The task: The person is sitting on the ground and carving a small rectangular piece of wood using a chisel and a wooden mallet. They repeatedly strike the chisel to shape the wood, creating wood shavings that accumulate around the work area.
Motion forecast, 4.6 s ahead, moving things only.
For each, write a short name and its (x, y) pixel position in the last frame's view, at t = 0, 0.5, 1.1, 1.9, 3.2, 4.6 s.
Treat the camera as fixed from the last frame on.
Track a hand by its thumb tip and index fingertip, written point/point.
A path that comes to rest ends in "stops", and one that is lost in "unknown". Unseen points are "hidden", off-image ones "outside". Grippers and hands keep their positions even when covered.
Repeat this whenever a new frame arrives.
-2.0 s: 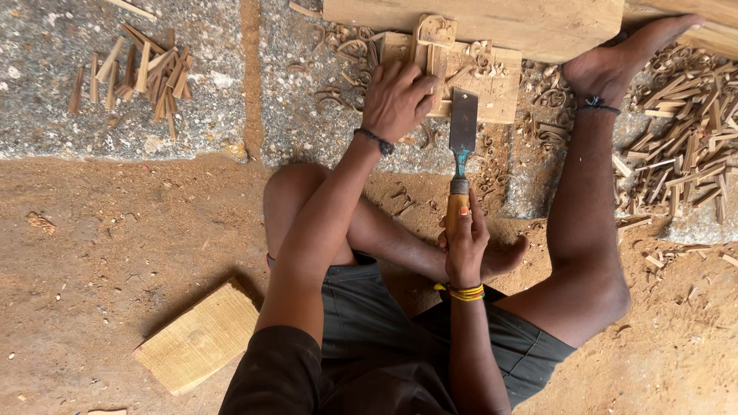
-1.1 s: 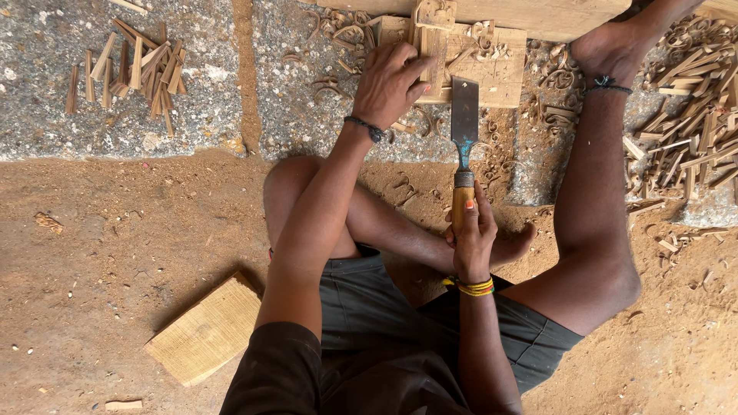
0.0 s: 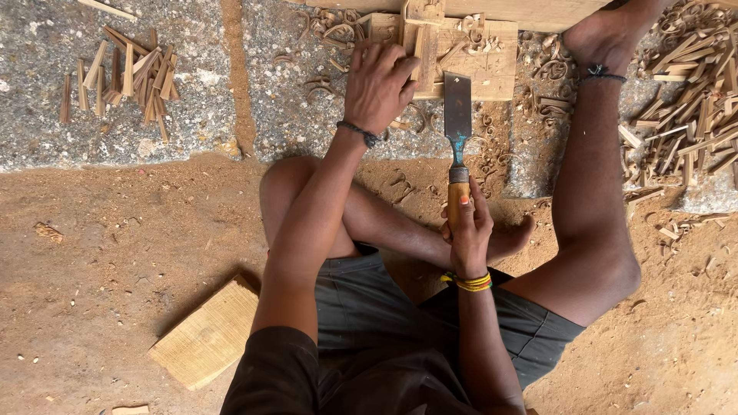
wide chisel with wooden handle: (458, 156) (454, 153) (456, 152) (431, 161) (433, 149) (438, 167)
left hand: (415, 84)/(412, 61) (421, 91)/(415, 62) (409, 75)/(410, 26) (474, 169)/(442, 163) (482, 146)/(459, 146) (484, 168)/(468, 165)
right hand: (465, 195)/(471, 176) (463, 194)/(467, 175) (465, 194)/(470, 175) (444, 212)/(452, 188) (439, 196)/(450, 173) (452, 223)/(459, 194)

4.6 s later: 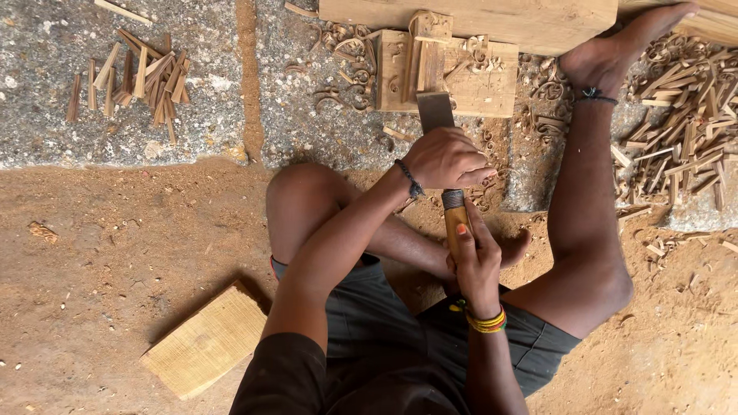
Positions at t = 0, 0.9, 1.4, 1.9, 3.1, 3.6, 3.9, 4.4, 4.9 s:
wide chisel with wooden handle: (447, 173) (447, 168) (443, 168) (452, 158) (442, 124) (471, 152) (458, 177) (448, 171) (446, 172)
left hand: (492, 175)/(475, 172) (489, 169)/(467, 170) (487, 170)/(461, 166) (491, 149)/(464, 155) (485, 137)/(455, 129) (522, 161)/(500, 155) (501, 181)/(476, 179) (493, 176)/(474, 172) (488, 178)/(474, 172)
right hand: (462, 228)/(468, 201) (462, 221)/(466, 197) (453, 217)/(459, 195) (475, 212)/(473, 191) (442, 173)/(454, 152) (486, 203)/(481, 177) (472, 226)/(477, 201) (464, 221)/(468, 198) (464, 220)/(467, 196)

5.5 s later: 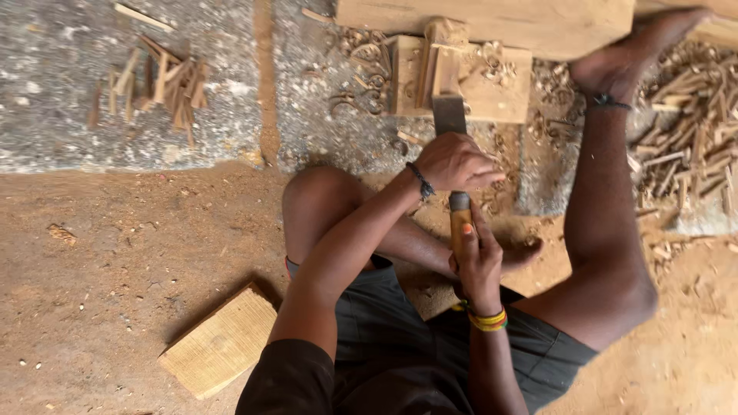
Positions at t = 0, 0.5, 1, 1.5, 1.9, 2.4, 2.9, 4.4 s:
wide chisel with wooden handle: (457, 175) (454, 175) (452, 150) (451, 139) (484, 161) (484, 176) (482, 175) (446, 171)
left hand: (500, 184)/(487, 180) (491, 183)/(467, 177) (495, 158)/(470, 152) (492, 147)/(473, 141) (458, 120)/(457, 108) (444, 105)/(443, 84) (439, 103)/(446, 58) (485, 183)/(457, 175)
right hand: (470, 226)/(472, 205) (452, 223)/(467, 203) (452, 191)/(465, 173) (456, 185)/(465, 163) (491, 207)/(494, 184) (491, 221)/(496, 199) (491, 217)/(494, 198) (453, 215)/(459, 196)

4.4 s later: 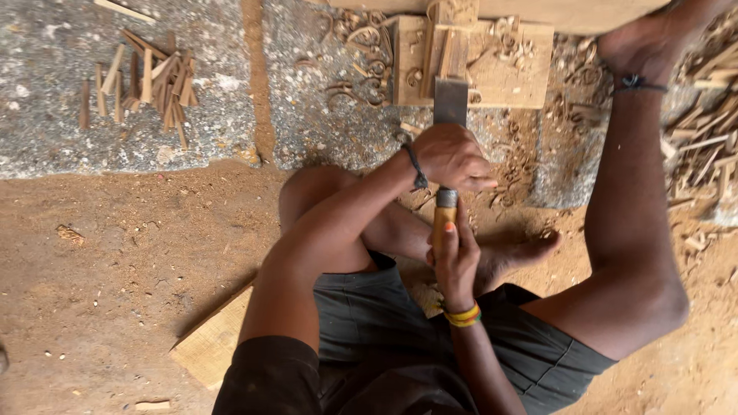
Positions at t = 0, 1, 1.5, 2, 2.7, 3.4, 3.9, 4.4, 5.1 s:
wide chisel with wooden handle: (447, 171) (464, 156) (469, 181) (466, 175) (455, 172) (451, 163) (451, 141) (451, 126) (481, 177)
left hand: (490, 184)/(460, 173) (516, 168)/(489, 157) (514, 189)/(488, 182) (511, 182)/(489, 175) (502, 172)/(476, 169) (496, 169)/(469, 165) (495, 148)/(464, 143) (501, 130)/(470, 125) (447, 94)/(446, 71)
right hand: (452, 222)/(461, 199) (474, 212)/(478, 182) (488, 234)/(487, 208) (486, 230)/(485, 203) (471, 227)/(473, 200) (457, 213)/(466, 189) (454, 192)/(464, 169) (454, 181)/(465, 154) (485, 222)/(494, 197)

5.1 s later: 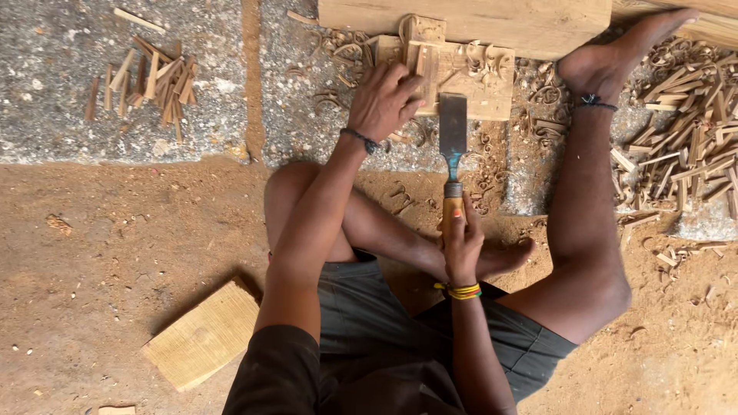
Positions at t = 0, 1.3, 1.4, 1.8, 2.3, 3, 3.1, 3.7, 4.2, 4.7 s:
wide chisel with wooden handle: (453, 171) (437, 173) (436, 172) (438, 168) (430, 165) (432, 138) (449, 152) (448, 174) (436, 157) (435, 142)
left hand: (421, 98)/(418, 78) (474, 182)/(455, 167) (474, 179)/(445, 169) (475, 172)/(446, 166) (468, 171)/(437, 164) (476, 149)/(452, 139) (493, 165)/(471, 153) (486, 184)/(460, 178) (477, 154)/(452, 156) (477, 137)/(451, 136)
right hand: (458, 210)/(467, 191) (452, 218)/(453, 199) (451, 218)/(454, 200) (451, 213)/(454, 195) (430, 208)/(441, 190) (438, 184)/(442, 167) (460, 200)/(453, 184) (459, 220)/(462, 201) (443, 200)/(448, 183) (431, 182)/(441, 168)

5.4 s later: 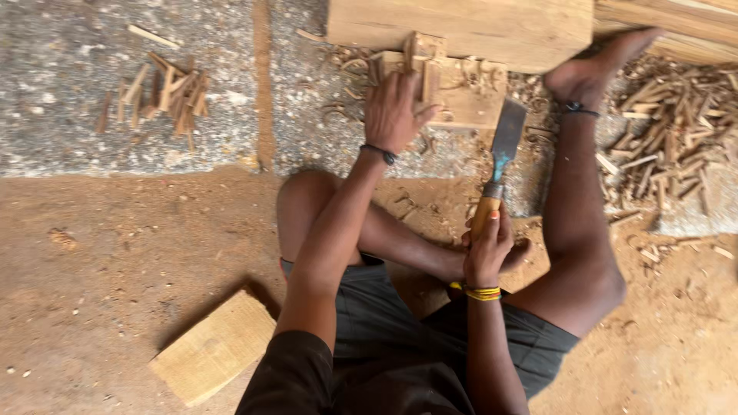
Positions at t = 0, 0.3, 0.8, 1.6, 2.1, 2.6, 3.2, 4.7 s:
wide chisel with wooden handle: (498, 171) (468, 192) (462, 195) (467, 189) (499, 214) (505, 218) (523, 221) (509, 213)
small tapered wooden wedge: (427, 83) (424, 87) (341, 76) (168, 86) stops
left hand: (435, 104)/(413, 74) (426, 94)/(419, 86) (326, 95)/(323, 86) (184, 172)/(147, 172) (420, 91)/(404, 41) (343, 97)/(326, 52) (615, 112)/(623, 102) (437, 92)/(455, 86)
right hand: (497, 210)/(499, 193) (475, 232)/(473, 216) (469, 230)/(466, 216) (468, 235)/(469, 220) (498, 255)/(495, 239) (502, 262)/(499, 245) (514, 261)/(515, 245) (496, 251)/(503, 238)

